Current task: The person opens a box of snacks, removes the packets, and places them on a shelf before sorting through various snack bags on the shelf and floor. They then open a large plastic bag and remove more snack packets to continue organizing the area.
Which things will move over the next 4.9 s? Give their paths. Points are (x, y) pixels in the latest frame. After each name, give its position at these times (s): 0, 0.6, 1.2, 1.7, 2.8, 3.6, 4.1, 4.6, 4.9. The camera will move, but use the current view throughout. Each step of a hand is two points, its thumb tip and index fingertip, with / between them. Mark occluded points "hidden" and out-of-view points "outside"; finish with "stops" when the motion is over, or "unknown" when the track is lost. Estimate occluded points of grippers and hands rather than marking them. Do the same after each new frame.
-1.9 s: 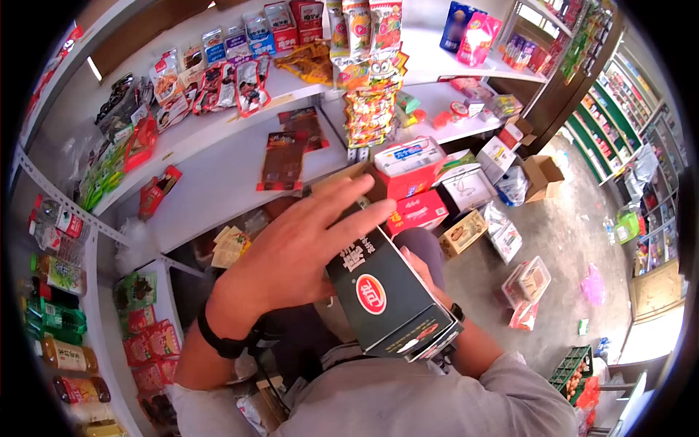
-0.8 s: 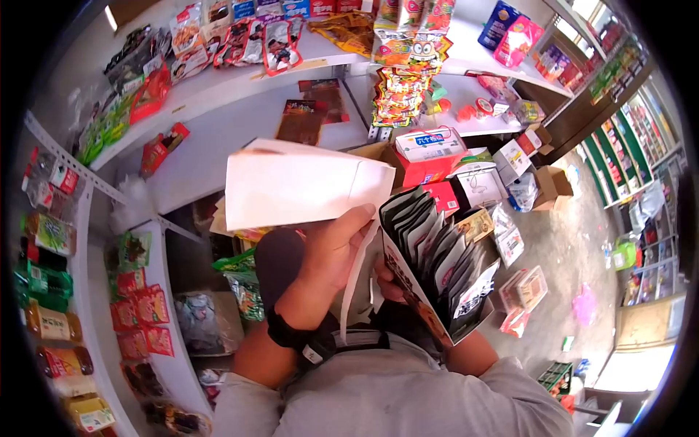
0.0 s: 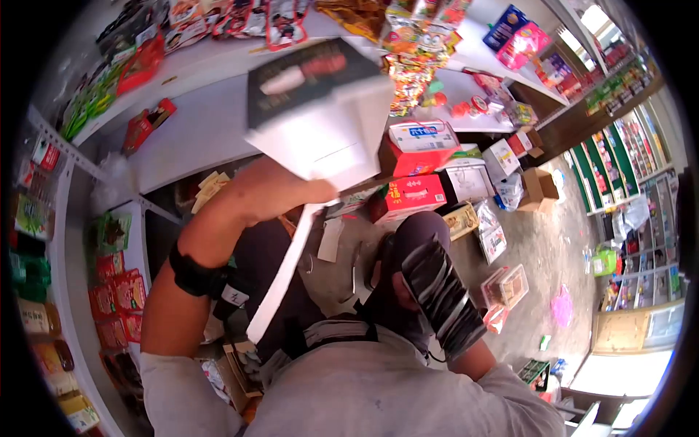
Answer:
black snack display box: (442, 300) (436, 245) (411, 207) (397, 192) (385, 164) stops
left hand: (332, 192)/(333, 180) (388, 258)/(387, 241) (402, 219)/(414, 225) (374, 194)/(391, 204) (339, 159)/(331, 134) (343, 161)/(333, 135) unknown
right hand: (428, 255)/(405, 260) (477, 229)/(428, 216) (435, 195)/(389, 187) (433, 192)/(402, 184) (425, 194)/(419, 167) stops

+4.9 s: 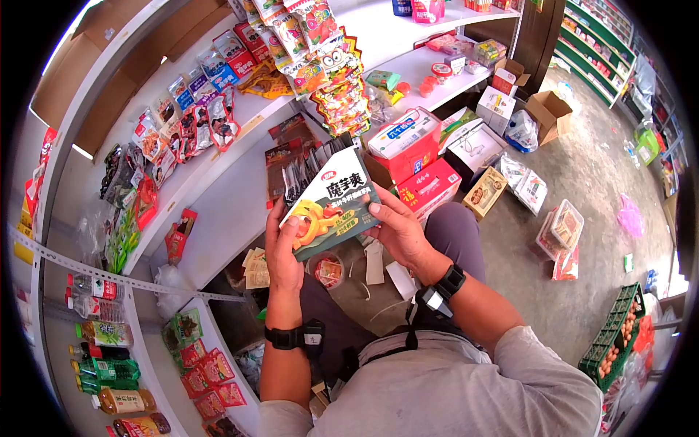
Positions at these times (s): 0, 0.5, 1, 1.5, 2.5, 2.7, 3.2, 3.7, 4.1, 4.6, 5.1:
black snack display box: (329, 197) (328, 197) (329, 198) (329, 198) (334, 199) (335, 200) (337, 202) (341, 203) (329, 198) (319, 222) (349, 234)
left hand: (291, 218)/(285, 197) (292, 219)/(286, 198) (292, 219)/(287, 199) (291, 219)/(286, 199) (293, 219)/(289, 198) (286, 217)/(289, 198) (293, 220)/(292, 201) (308, 236)/(299, 206) (336, 257)/(293, 216) (344, 290)/(294, 257) (352, 325)/(293, 286)
right hand: (373, 205)/(364, 181) (373, 205)/(364, 182) (372, 206)/(364, 183) (373, 206)/(364, 182) (378, 206)/(364, 185) (379, 207)/(363, 185) (383, 208)/(368, 188) (390, 208)/(372, 193) (376, 203)/(361, 190) (359, 224)/(318, 233) (379, 234)/(336, 250)

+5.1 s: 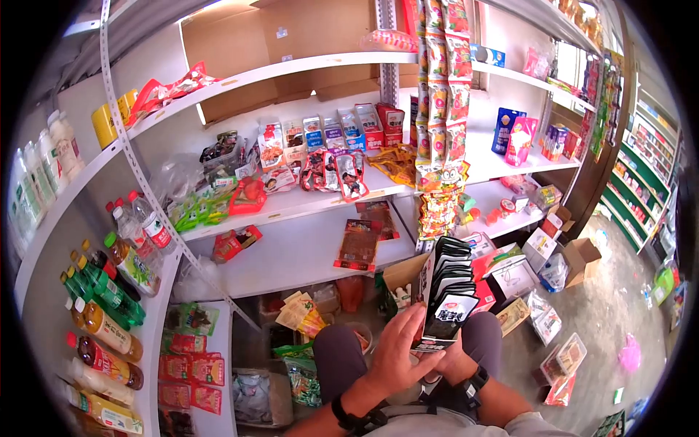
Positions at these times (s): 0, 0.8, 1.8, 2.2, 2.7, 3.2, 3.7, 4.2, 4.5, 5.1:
black snack display box: (448, 295) (481, 290) (492, 281) (480, 277) (480, 270) (481, 270) (471, 271) (398, 217) (370, 204) (314, 113)
purple snack box: (334, 135) (334, 135) (334, 135) (335, 136) (328, 137) (305, 141) stops
blue and white snack box: (313, 135) (313, 135) (316, 131) (314, 132) (308, 133) (284, 138) stops
beige snack box: (294, 140) (294, 140) (294, 140) (294, 140) (294, 140) (266, 143) stops
orange and white snack box: (271, 146) (271, 146) (271, 146) (271, 146) (271, 146) (244, 152) stops
left hand: (439, 351)/(421, 308) (323, 258)/(320, 240) (320, 140)/(318, 135) (338, 150)/(333, 150) (329, 152)/(322, 153) (303, 156)/(299, 158) (365, 169)/(360, 163) (412, 255)/(378, 234) (383, 233)/(370, 218) (325, 129)/(300, 130)
right hand: (452, 308)/(419, 309) (480, 297)/(457, 296) (485, 305)/(470, 308) (475, 296)/(461, 299) (466, 289)/(452, 294) (463, 288)/(449, 294) (465, 290)/(453, 288) (422, 226)/(389, 229) (401, 220)/(380, 221) (459, 291)/(462, 280)

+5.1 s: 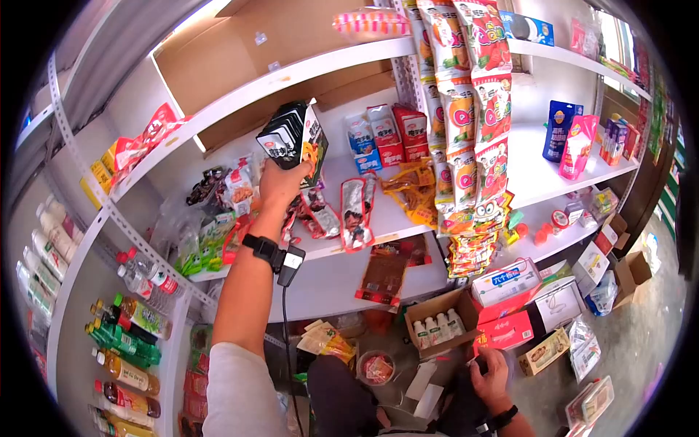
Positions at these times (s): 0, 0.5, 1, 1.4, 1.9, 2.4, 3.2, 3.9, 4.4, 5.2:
black snack display box: (295, 142) (329, 132) (338, 145) stops
blue and white snack box: (287, 166) (287, 166) (288, 154) (289, 158) (302, 163) stops
red chicken leg pouch: (235, 240) (235, 240) (235, 240) (235, 240) (235, 240) (235, 240) (235, 240) (248, 232) (243, 236) (416, 303)
left hand: (308, 164)/(282, 165) (349, 150)/(321, 153) (300, 159)/(292, 163) (302, 174)/(301, 176) (275, 177)/(275, 177) (255, 188)/(246, 190) (220, 207)/(219, 206) (229, 217)/(230, 227) (230, 237)/(233, 225) (306, 248)/(302, 234)
right hand: (477, 363)/(483, 351) (493, 346)/(497, 336) (490, 344)/(493, 336) (486, 348)/(490, 339) (482, 346)/(485, 338) (479, 348)/(482, 340) (474, 350)/(479, 342) (464, 351)/(467, 344) (469, 353)/(470, 348) (417, 317)/(417, 299)

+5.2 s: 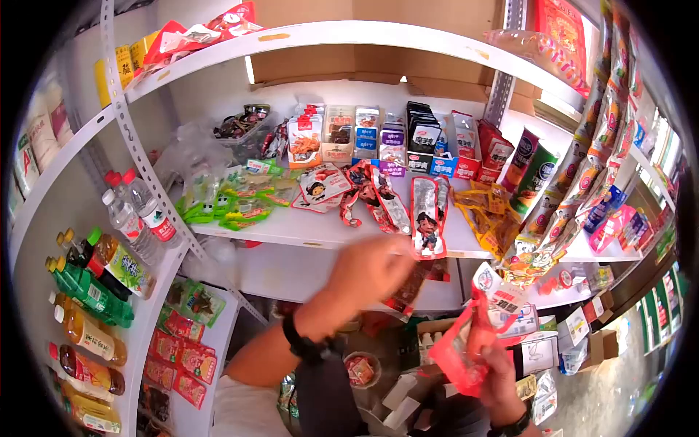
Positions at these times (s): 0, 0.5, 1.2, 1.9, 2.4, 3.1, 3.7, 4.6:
red chicken leg pouch: (478, 331) (506, 339) (484, 350) (458, 341) (543, 336) (432, 372) outside (559, 264)
red and silver long snack packet: (428, 217) (446, 221) (445, 208) stops
bunch of red and black snack packets: (378, 198) (409, 203) (405, 190) (407, 207) stops
left hand: (400, 248)/(394, 228) (393, 210)/(393, 197) (442, 223)/(436, 214) (354, 211)/(341, 193) (351, 220)/(345, 203) (336, 423)/(336, 419) outside (265, 331)/(265, 295)
right hand: (492, 347)/(482, 328) (516, 353)/(508, 332) (496, 366)/(487, 350) (476, 363)/(465, 339) (558, 364)/(545, 326) (453, 397)/(438, 370) outside (610, 260)/(585, 241)

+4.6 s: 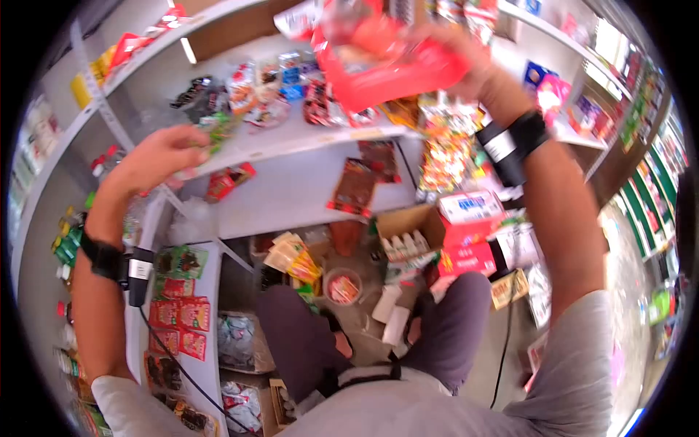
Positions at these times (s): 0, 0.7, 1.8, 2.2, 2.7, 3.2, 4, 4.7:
orange and white snack box: (241, 87) (241, 87) (241, 87) (241, 87) (241, 87) (241, 88) (241, 88) (226, 94)
red chicken leg pouch: (377, 55) (290, 107) (273, 129) stops
dark red and white snack packets: (218, 97) (218, 97) (216, 102) (223, 96) (222, 94) (199, 108) (236, 206) (236, 209)
left hand: (202, 158)/(205, 146) (253, 140)/(248, 126) (263, 205)/(263, 200) (261, 206)/(262, 203) (256, 208)/(256, 205) (222, 197)/(233, 187) (209, 212)/(218, 197) (210, 214)/(217, 200)
right hand: (414, 33)/(395, 36) (289, 100)/(291, 100) (219, 105)/(203, 95) (218, 106)/(210, 103) (212, 104)/(209, 103) (196, 112)/(178, 115) (244, 92)/(250, 89) (231, 99)/(240, 98)

